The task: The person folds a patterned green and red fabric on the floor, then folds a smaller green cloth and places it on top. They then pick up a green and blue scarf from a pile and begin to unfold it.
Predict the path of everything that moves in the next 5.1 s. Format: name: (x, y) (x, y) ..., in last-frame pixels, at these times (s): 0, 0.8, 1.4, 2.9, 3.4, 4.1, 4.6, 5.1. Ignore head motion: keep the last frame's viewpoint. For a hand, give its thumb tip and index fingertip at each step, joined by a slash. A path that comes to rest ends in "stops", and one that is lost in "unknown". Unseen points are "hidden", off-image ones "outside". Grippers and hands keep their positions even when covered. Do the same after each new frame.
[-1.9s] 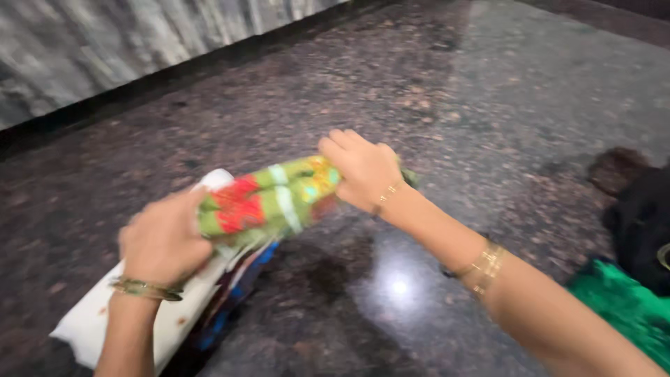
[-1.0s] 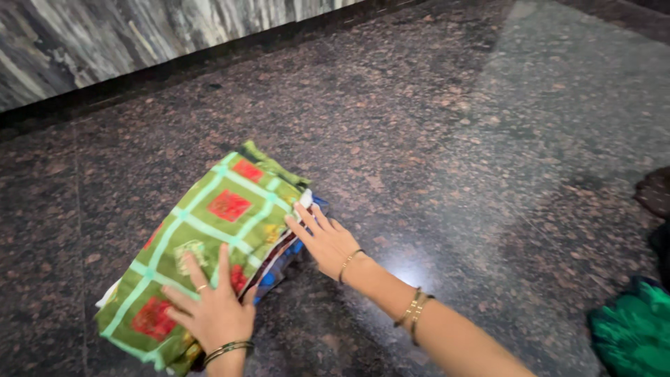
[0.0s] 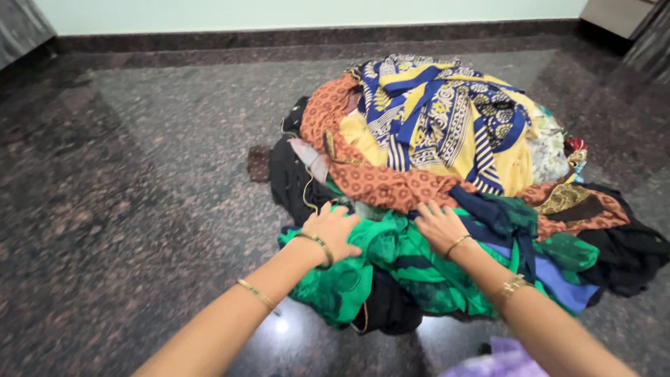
green scarf with blue border: (419, 267) (429, 251) (397, 236) (324, 249) (327, 269) (341, 290) (337, 295) (333, 267)
left hand: (358, 253)/(357, 219) (334, 271)/(336, 241) (310, 196)/(319, 195) (235, 181)/(241, 161) (192, 258)/(198, 226) (252, 262)/(264, 238) (353, 218)/(356, 211) (244, 154)/(241, 149)
right hand: (423, 230)/(414, 217) (373, 273)/(368, 249) (367, 284)/(374, 228) (361, 181)/(370, 167) (426, 248)/(403, 216) (370, 257)/(365, 251) (412, 293)/(413, 277) (439, 209)/(445, 204)

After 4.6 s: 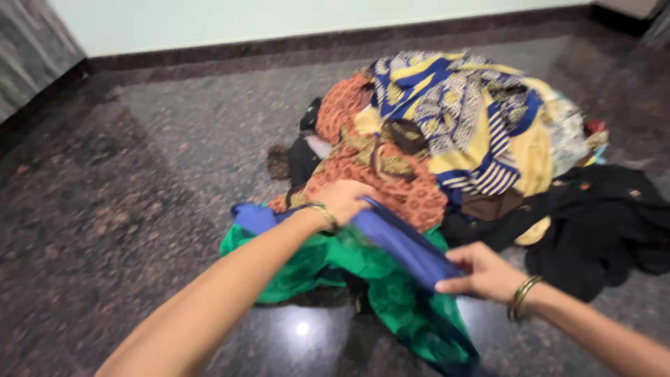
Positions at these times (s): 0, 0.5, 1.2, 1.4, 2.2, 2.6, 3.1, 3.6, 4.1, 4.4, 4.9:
green scarf with blue border: (361, 267) (344, 240) (346, 221) (352, 231) (376, 188) (367, 221) (366, 229) (363, 238) (369, 223) (374, 226) (376, 225)
left hand: (371, 207)/(373, 201) (266, 150)/(263, 146) (328, 168)/(319, 136) (386, 155)/(390, 131) (231, 145)/(232, 127) (305, 139)/(309, 134) (371, 112)/(376, 120) (388, 143)/(391, 146) (310, 99)/(306, 103) (322, 140)/(316, 125) (389, 102)/(389, 101)
right hand: (433, 278)/(433, 264) (456, 197)/(461, 192) (406, 99)/(401, 96) (372, 139)/(366, 138) (658, 84)/outside (463, 123)/(455, 105) (395, 154)/(389, 140) (406, 174)/(396, 157) (476, 189)/(497, 183) (465, 133)/(463, 140) (430, 165)/(438, 152)

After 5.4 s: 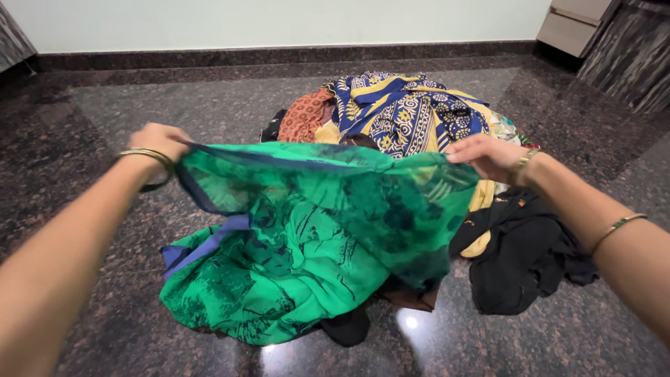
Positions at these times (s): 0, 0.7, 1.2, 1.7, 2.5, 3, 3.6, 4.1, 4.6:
green scarf with blue border: (319, 230) (304, 229) (299, 209) (304, 241) (279, 244) (298, 220) (291, 219) (291, 201) (293, 228)
left hand: (203, 142)/(202, 136) (286, 97)/(276, 97) (166, 113)/(151, 106) (357, 135)/(364, 129) (250, 113)/(253, 119) (315, 32)/(329, 30) (245, 154)/(241, 139) (191, 111)/(188, 95) (342, 100)/(350, 103)
right hand: (448, 162)/(442, 167) (409, 212)/(402, 205) (513, 83)/(508, 74) (355, 145)/(360, 139) (391, 186)/(383, 172) (374, 141)/(391, 132) (452, 123)/(450, 120) (461, 12)/(444, 3) (324, 99)/(334, 101)

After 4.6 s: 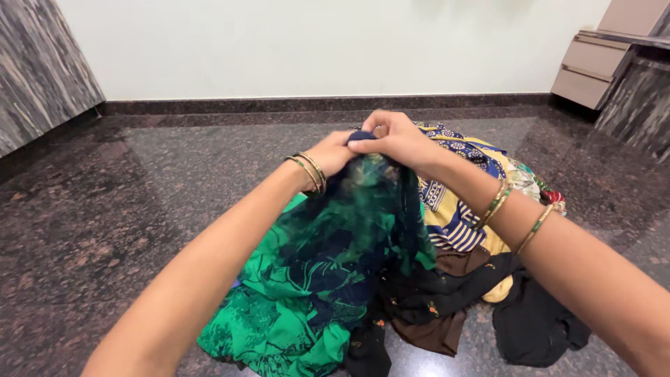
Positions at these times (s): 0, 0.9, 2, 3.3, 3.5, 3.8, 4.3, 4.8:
green scarf with blue border: (319, 262) (329, 227) (319, 283) (321, 282) (321, 282) (321, 276) (324, 279) (325, 285)
left hand: (368, 148)/(375, 151) (307, 172)/(300, 164) (379, 183)/(378, 185) (371, 192)/(368, 192) (366, 198)/(368, 193) (328, 206)/(318, 206) (392, 182)/(392, 176) (407, 201)/(411, 187)
right hand: (353, 147)/(361, 149) (541, 32)/(534, 32) (404, 199)/(399, 197) (415, 184)/(411, 183) (439, 148)/(435, 150) (508, 131)/(504, 135) (397, 193)/(389, 180) (403, 189)/(396, 177)

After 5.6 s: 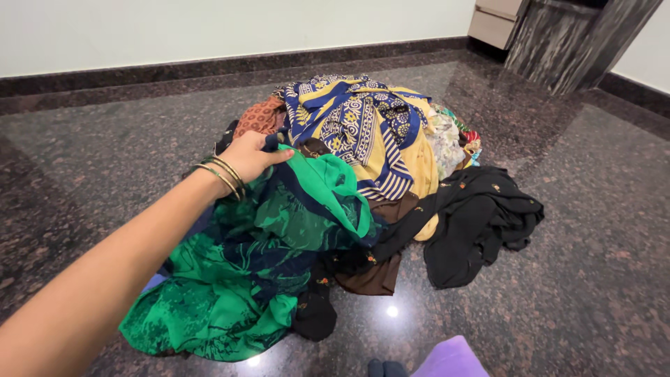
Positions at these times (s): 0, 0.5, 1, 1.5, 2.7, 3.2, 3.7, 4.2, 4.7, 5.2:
green scarf with blue border: (251, 251) (247, 238) (260, 237) (265, 239) (266, 254) (284, 216) (264, 223) (296, 198) (282, 217) (299, 202)
left hand: (290, 156)/(288, 158) (265, 133)/(253, 139) (281, 123)/(269, 121) (334, 132)/(324, 120) (357, 119)/(330, 109) (291, 84)/(286, 77) (319, 48)/(300, 26) (260, 60)/(248, 78) (307, 31)/(303, 33) (291, 68)/(281, 74)

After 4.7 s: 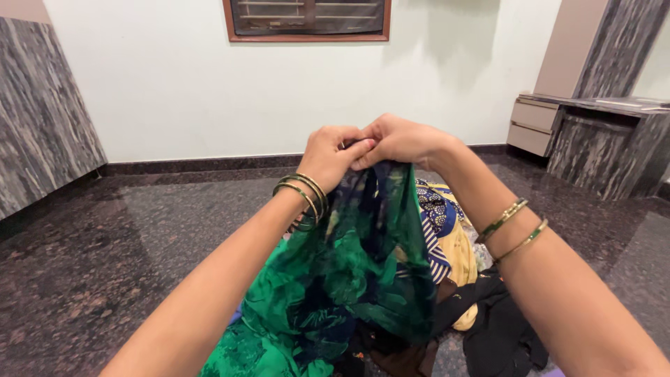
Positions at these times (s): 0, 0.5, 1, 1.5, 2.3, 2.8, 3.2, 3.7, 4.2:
green scarf with blue border: (335, 278) (350, 266) (346, 275) (335, 275) (347, 272) (336, 266) (350, 259) (339, 267) (350, 238)
left hand: (368, 145)/(365, 146) (356, 168)/(348, 172) (346, 141)/(340, 154) (366, 145)/(357, 148) (354, 146)/(351, 154) (352, 176)/(343, 175) (302, 177)/(296, 185) (365, 137)/(359, 133) (284, 168)/(289, 154)
right hand: (359, 165)/(354, 158) (437, 67)/(432, 70) (420, 124)/(421, 117) (359, 149)/(360, 151) (398, 136)/(395, 135) (401, 107)/(403, 114) (482, 71)/(485, 83) (365, 145)/(362, 145) (488, 38)/(485, 44)

